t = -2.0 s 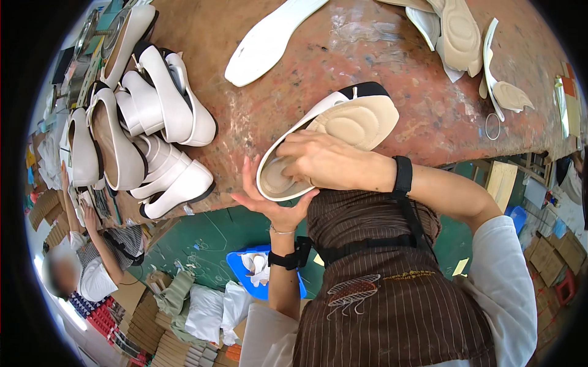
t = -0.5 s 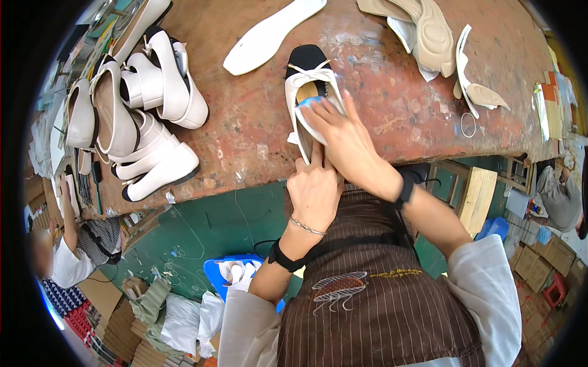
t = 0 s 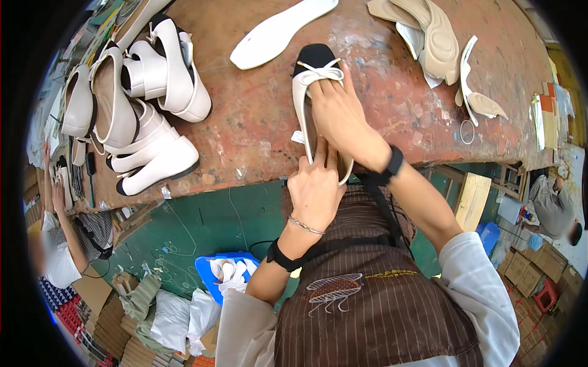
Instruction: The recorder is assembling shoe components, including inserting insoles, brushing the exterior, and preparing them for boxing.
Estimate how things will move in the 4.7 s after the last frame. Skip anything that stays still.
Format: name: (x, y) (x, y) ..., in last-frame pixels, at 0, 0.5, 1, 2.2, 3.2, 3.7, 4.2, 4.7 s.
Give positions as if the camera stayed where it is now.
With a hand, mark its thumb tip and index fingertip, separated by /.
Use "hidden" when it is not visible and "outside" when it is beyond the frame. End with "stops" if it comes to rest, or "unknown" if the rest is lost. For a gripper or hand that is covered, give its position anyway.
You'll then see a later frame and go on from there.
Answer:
beige cushioned insole: (317, 128) (324, 105) (322, 138) hidden hidden hidden hidden hidden
white insole: (280, 32) (280, 32) (280, 32) (282, 6) outside (190, 238) (316, 322) (325, 309)
pile of beige and white insoles: (427, 39) (427, 39) (427, 39) (427, 39) outside (220, 108) (272, 254) (297, 257)
small bunch of curled insoles: (476, 92) (476, 92) (476, 92) (447, 56) (519, 47) (275, 192) (316, 306) (300, 290)
left hand: (337, 181)/(332, 150) (340, 183)/(335, 161) (337, 182)/(335, 159) (300, 16)/(291, 12) outside (239, 183)/(240, 160) (305, 316)/(296, 304) (302, 304)/(297, 295)
right hand: (327, 119)/(322, 87) (328, 127)/(325, 93) (311, 106)/(308, 89) (442, 62)/(458, 52) (489, 45)/(483, 18) (338, 221)/(308, 186) (307, 184)/(278, 180) (259, 116)/(217, 137)

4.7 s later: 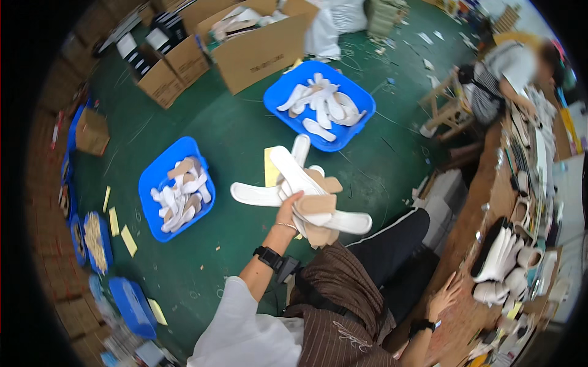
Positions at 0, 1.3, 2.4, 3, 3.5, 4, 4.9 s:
pile of beige and white insoles: (308, 197) (321, 115) hidden hidden hidden hidden hidden
blue plastic basket: (319, 106) (321, 106) (212, 129) (157, 153) (146, 159) (119, 173) (92, 202)
left hand: (303, 191)/(308, 189) (351, 188)/(335, 181) (239, 200)/(239, 211) (180, 215)/(186, 215) (188, 218)/(195, 219) (175, 236)/(183, 237) (141, 274)/(146, 272)
right hand: (438, 296)/(457, 276) (363, 131)/(363, 136) (255, 81)/(257, 77) (142, 119)/(147, 116) (123, 140)/(132, 131) (94, 159)/(103, 152) (80, 173)/(102, 157)

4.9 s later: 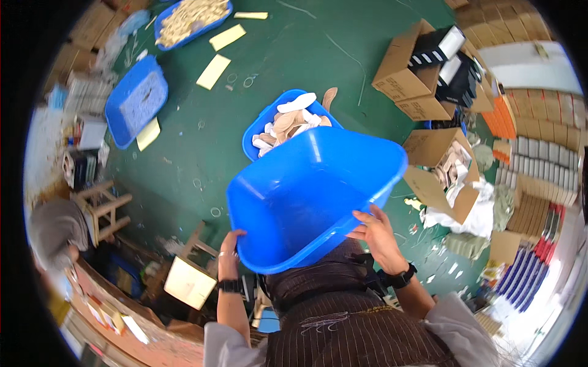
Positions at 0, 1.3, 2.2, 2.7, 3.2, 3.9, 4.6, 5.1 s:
blue plastic basket: (314, 197) (276, 174) (242, 157) (132, 132) (118, 79) hidden hidden hidden
left hand: (244, 231)/(247, 231) (282, 161)/(280, 162) (234, 202)/(237, 201) (126, 185)/(134, 183) (204, 125)/(207, 124) (240, 179)/(239, 177) (345, 187)/(344, 187) (372, 255)/(369, 250)
right hand: (360, 212)/(369, 207) (333, 115)/(334, 115) (322, 97)/(319, 93) (361, 133)/(358, 131) (333, 207)/(331, 202) (259, 276)/(257, 277) (264, 272)/(263, 268) (270, 292)/(269, 290)

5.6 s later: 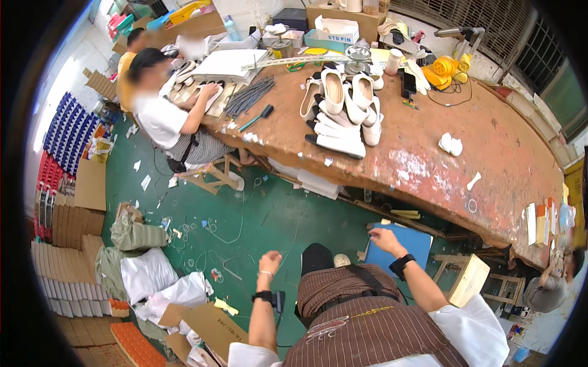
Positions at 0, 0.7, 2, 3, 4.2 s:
teal shoe brush: (257, 117) (262, 117) (381, 57) (382, 75) (340, 42)
cream flat shoe with black toe: (333, 89) (333, 89) (329, 93) (269, 120) (282, 77)
cream flat shoe with black toe: (311, 98) (311, 98) (311, 98) (311, 98) (319, 87)
left hand: (280, 257)/(277, 253) (259, 134)/(257, 128) (325, 87)/(325, 77) (272, 110)/(269, 106) (314, 89)/(318, 88)
right hand: (372, 239)/(370, 233) (342, 168)/(343, 165) (377, 88)/(372, 76) (394, 100)/(391, 90) (356, 77)/(345, 69)

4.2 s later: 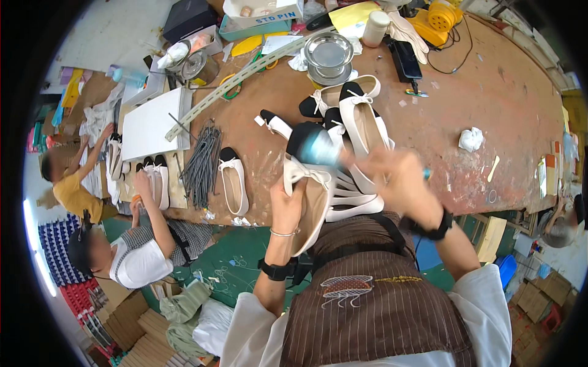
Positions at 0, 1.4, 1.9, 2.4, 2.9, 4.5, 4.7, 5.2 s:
teal shoe brush: (342, 156) (383, 133) (373, 162) (412, 143) (410, 155) (397, 155) (400, 152) (351, 182)
cream flat shoe with black toe: (310, 188) (278, 160) (278, 160) (278, 160) (278, 160) (278, 160) (278, 160) hidden
cream flat shoe with black toe: (363, 124) (352, 171) (341, 187) (261, 183) (224, 185) hidden hidden hidden
cream flat shoe with black toe: (355, 160) (355, 160) (355, 160) (355, 160) (348, 154) (245, 181) (257, 179) (257, 179)
cream flat shoe with black toe: hidden hidden hidden (337, 150) (337, 150) (337, 150) (338, 147) (349, 158)
left hand: (300, 183)/(302, 175) (342, 166)/(330, 140) (329, 182)/(316, 157) (256, 188)/(250, 178) (342, 161)/(326, 152) (247, 173)/(231, 173) (308, 162)/(283, 155) (336, 162)/(328, 145)
right hand: (376, 178)/(351, 169) (411, 152)/(394, 129) (411, 166)/(395, 149) (427, 159)/(416, 137) (424, 177)/(416, 153) (416, 175)/(402, 155) (419, 176)/(405, 153) (370, 189)/(342, 183)

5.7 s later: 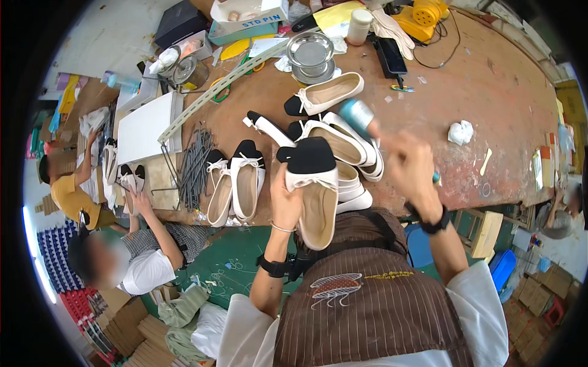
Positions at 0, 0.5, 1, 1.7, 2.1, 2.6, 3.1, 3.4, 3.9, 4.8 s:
teal shoe brush: (375, 131) (373, 134) (383, 155) (379, 142) (330, 170) (374, 132) (385, 136) (384, 150) (406, 157) (381, 140)
cream flat shoe with black toe: (314, 191) (288, 202) (205, 171) (205, 171) (205, 171) (205, 171) (205, 171) (205, 171) (205, 171) hidden
cream flat shoe with black toe: (271, 129) (271, 129) (275, 128) (258, 117) (320, 177) (310, 192) (274, 191) (227, 186) (249, 166) (249, 166)
left hand: (301, 181)/(302, 161) (283, 196)/(283, 180) (269, 129)/(268, 140) (246, 119)/(244, 113) (318, 179)/(312, 159) (309, 191)/(305, 172) (274, 191)/(269, 177) (220, 175)/(205, 173) (290, 148)/(284, 155) (306, 145)/(295, 132)
right hand: (398, 153)/(377, 134) (391, 143)/(375, 131) (402, 170)/(389, 152) (389, 158)/(382, 141) (356, 187)/(330, 171) (397, 158)/(380, 145) (403, 154)/(387, 141) (404, 167)/(389, 148) (418, 173)/(411, 155) (398, 172)/(383, 145)

